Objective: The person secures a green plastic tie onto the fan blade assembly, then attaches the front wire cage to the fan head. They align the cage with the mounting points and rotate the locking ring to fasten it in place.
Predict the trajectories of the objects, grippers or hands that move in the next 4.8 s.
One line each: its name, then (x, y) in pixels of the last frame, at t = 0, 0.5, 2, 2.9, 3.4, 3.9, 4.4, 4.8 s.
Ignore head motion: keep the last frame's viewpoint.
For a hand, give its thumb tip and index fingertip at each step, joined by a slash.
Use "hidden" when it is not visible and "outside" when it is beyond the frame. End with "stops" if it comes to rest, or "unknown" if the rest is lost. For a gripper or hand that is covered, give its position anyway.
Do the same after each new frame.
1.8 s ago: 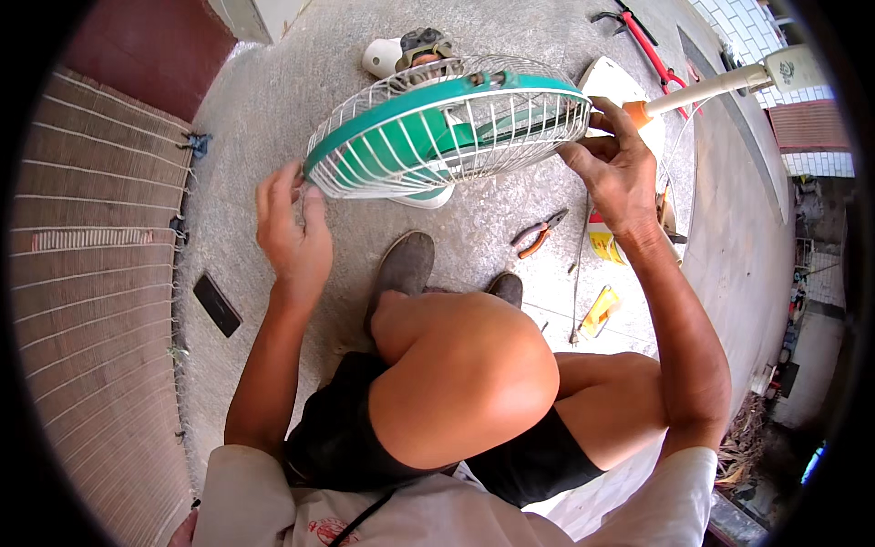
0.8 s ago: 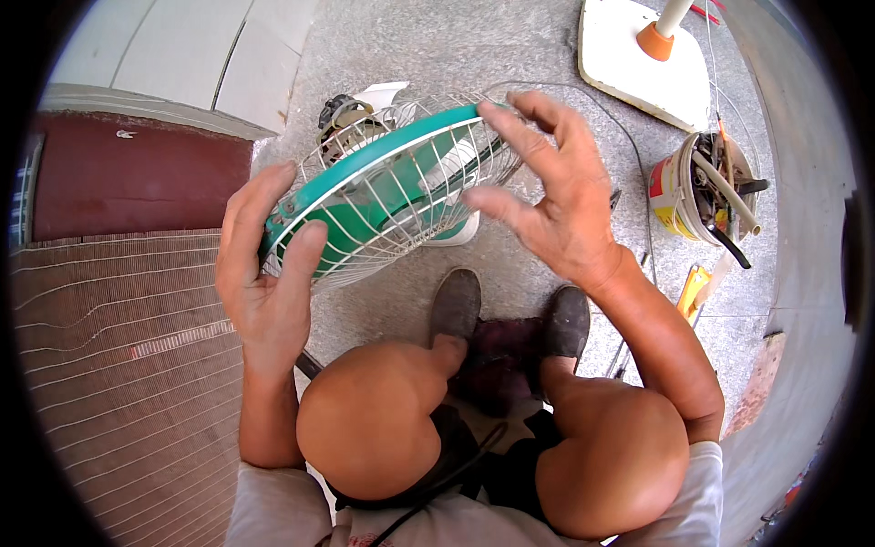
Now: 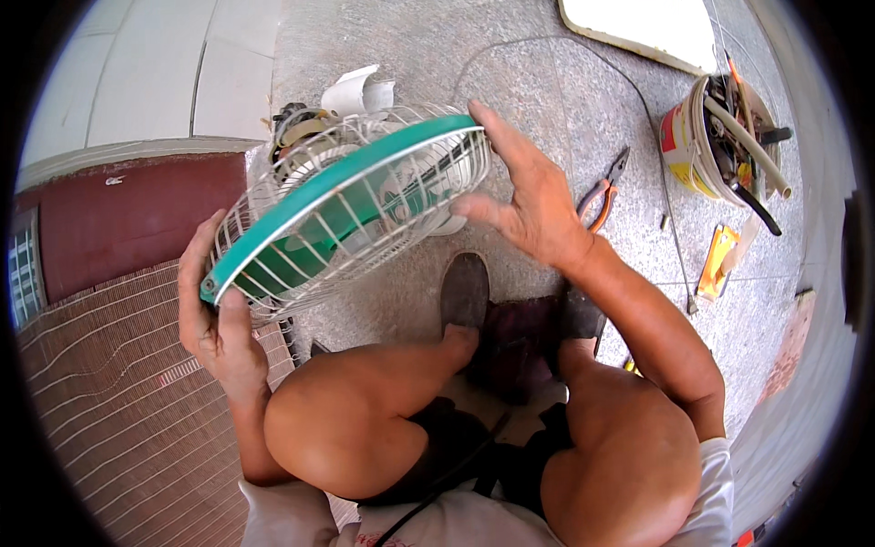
white table fan with green blades: (344, 189) (350, 190) (468, 223) (464, 228) (464, 231) stops
white front wire fan cage: (364, 237) (351, 242) (401, 233) (419, 253) (415, 257) (410, 262) (401, 251) (387, 252)
left hand: (229, 280)/(208, 226) (189, 261)/(186, 215) (313, 239)/(335, 230) (318, 253)/(325, 237) (318, 250)/(317, 242) (310, 253)/(315, 245) (310, 239)/(300, 231) (292, 236)/(313, 239)
right hand: (450, 212)/(478, 106) (436, 197)/(449, 116) (475, 142)/(495, 138) (529, 210)/(530, 198) (510, 243)/(519, 210) (504, 264)/(509, 231) (480, 229)/(489, 224) (481, 210)/(492, 214)

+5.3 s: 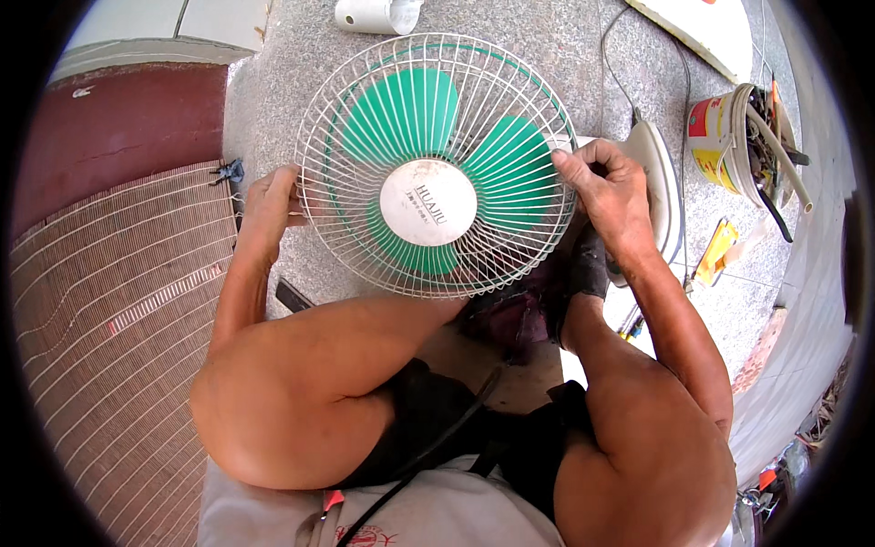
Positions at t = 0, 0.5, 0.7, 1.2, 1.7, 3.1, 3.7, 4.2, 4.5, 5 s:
white front wire fan cage: (429, 191) (386, 158) (328, 167) (427, 211) (438, 180) (437, 130) (450, 138) (456, 143) stops
left hand: (292, 166)/(310, 180) (246, 134)/(266, 153) (211, 112)/(229, 132) (301, 162)/(315, 179) (317, 144)/(331, 160) (316, 98)/(329, 116) (329, 104)/(321, 129) (360, 58)/(366, 57) (364, 61)/(362, 63) (364, 62)/(354, 61)
right hand: (554, 158)/(569, 177) (524, 117)/(537, 139) (472, 174)/(479, 188) (544, 207)/(546, 224) (565, 161)/(568, 174) (556, 114)/(559, 115) (566, 120)/(570, 124) (576, 128)/(576, 133) (578, 135)/(582, 135) (575, 138)/(583, 136)

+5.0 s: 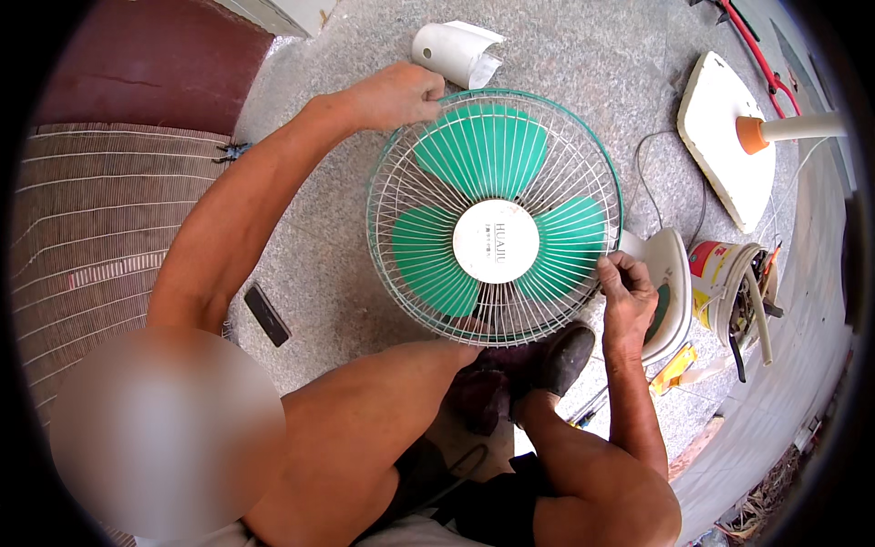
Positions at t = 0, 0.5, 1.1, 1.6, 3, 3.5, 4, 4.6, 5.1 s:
left hand: (435, 111)/(424, 103) (428, 114)/(422, 106) (441, 108)/(435, 113) (405, 136)/(409, 133) (396, 144)/(406, 140) (395, 150)/(395, 146) (385, 150)/(392, 148) stops
right hand: (600, 261)/(605, 260) (602, 265)/(627, 245) (570, 178)/(587, 143) (532, 154)/(543, 108) (531, 126)/(533, 116) (523, 136)/(546, 125) (511, 121)/(535, 120) stops

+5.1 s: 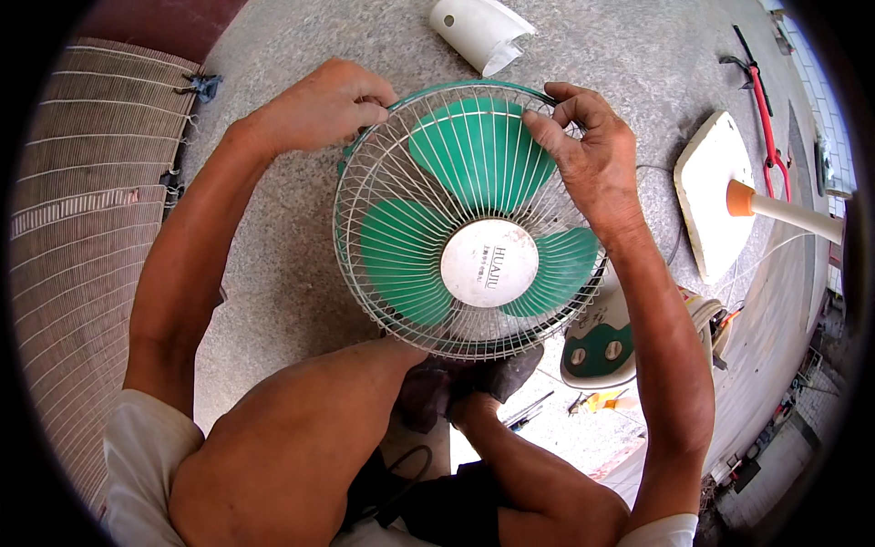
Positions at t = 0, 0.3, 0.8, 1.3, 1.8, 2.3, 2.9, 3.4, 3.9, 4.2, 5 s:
white table fan with green blades: (502, 230) (501, 227) (502, 226) (504, 228) (505, 230) (510, 231) (518, 233) (515, 237) (517, 236) (524, 239) (526, 238)
white front wire fan cage: (485, 252) (488, 248) (488, 246) (485, 247) (482, 251) (474, 249) (474, 247) (466, 244) (466, 244) (476, 246) (475, 242)
left hand: (381, 112)/(390, 115) (382, 110)/(389, 109) (452, 85)/(466, 80) (464, 84)/(465, 77) (460, 89)/(461, 81) (456, 88)/(455, 80) (454, 82)/(469, 67) (349, 115)/(345, 95) (317, 217)/(331, 223) (330, 221)/(325, 203) (324, 210)/(326, 202)
right hand: (532, 121)/(555, 128) (536, 115)/(559, 124) (538, 116)/(559, 123) (536, 120)/(559, 127) (532, 122)/(557, 130) (616, 113)/(617, 120) (606, 169)/(597, 166) (611, 208)/(609, 196) (608, 248)/(616, 240) (576, 287)/(604, 260) (570, 287)/(591, 268)

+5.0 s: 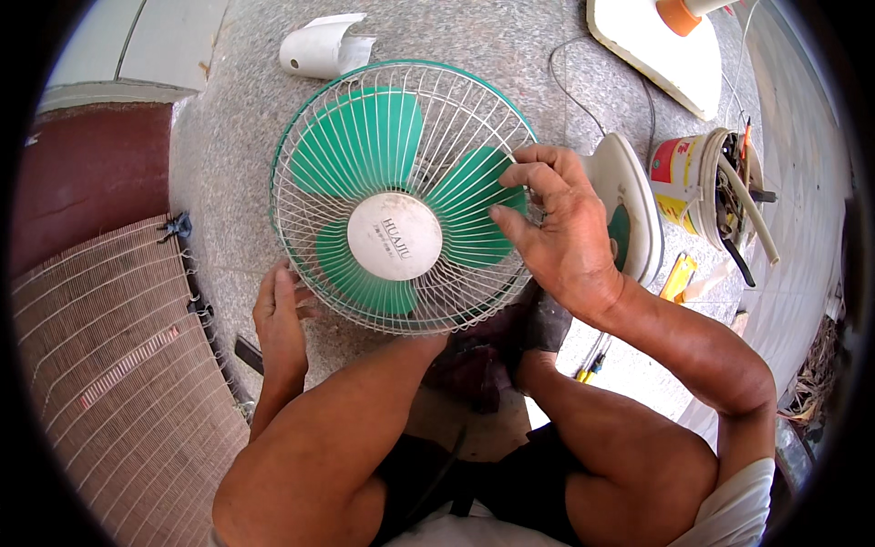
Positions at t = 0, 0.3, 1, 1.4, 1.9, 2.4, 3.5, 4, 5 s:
white front wire fan cage: (396, 226) (398, 213) (385, 225) (382, 232) (398, 229) (388, 234) (377, 236) (366, 226) (372, 221)
left hand: (279, 270)/(291, 261) (278, 263)/(288, 249) (242, 280)/(254, 262) (244, 284)/(255, 268) (283, 280)/(290, 268) (259, 290)/(270, 280) (284, 285)/(285, 273) (270, 242)/(264, 236) (250, 233)/(253, 234)
right hand: (506, 213)/(514, 183) (511, 194)/(517, 174) (504, 203)/(505, 185) (499, 208)/(498, 193) (517, 195)/(520, 181) (503, 196)/(501, 181) (490, 194)/(490, 184) (523, 293)/(536, 266) (503, 274)/(519, 277)

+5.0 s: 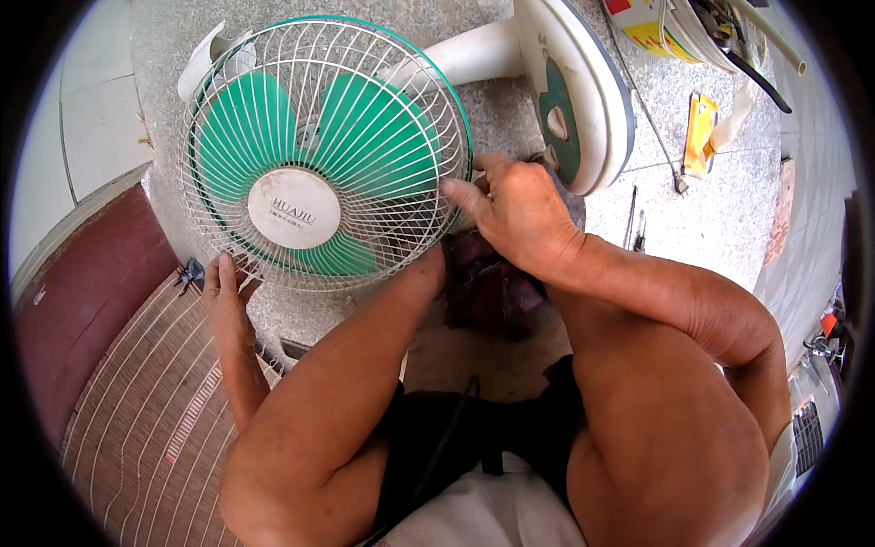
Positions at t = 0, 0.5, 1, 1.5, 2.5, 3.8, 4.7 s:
white table fan with green blades: (376, 139) (375, 134) (372, 134) (376, 124) (368, 132) (344, 131) (337, 132)
white front wire fan cage: (304, 193) (306, 186) (304, 189) (318, 183) (338, 180) (320, 184) (311, 185)
left hand: (220, 256)/(232, 253) (228, 245)/(243, 247) (230, 239)/(248, 246) (236, 237)/(250, 247) (228, 221)/(251, 247) (232, 221)/(242, 241) (228, 60)/(239, 54)
right hand: (455, 185)/(482, 181) (478, 163)/(473, 152) (472, 152)/(466, 142) (482, 148)/(476, 141) outside (252, 35)/(277, 39) (252, 15)/(296, 29)

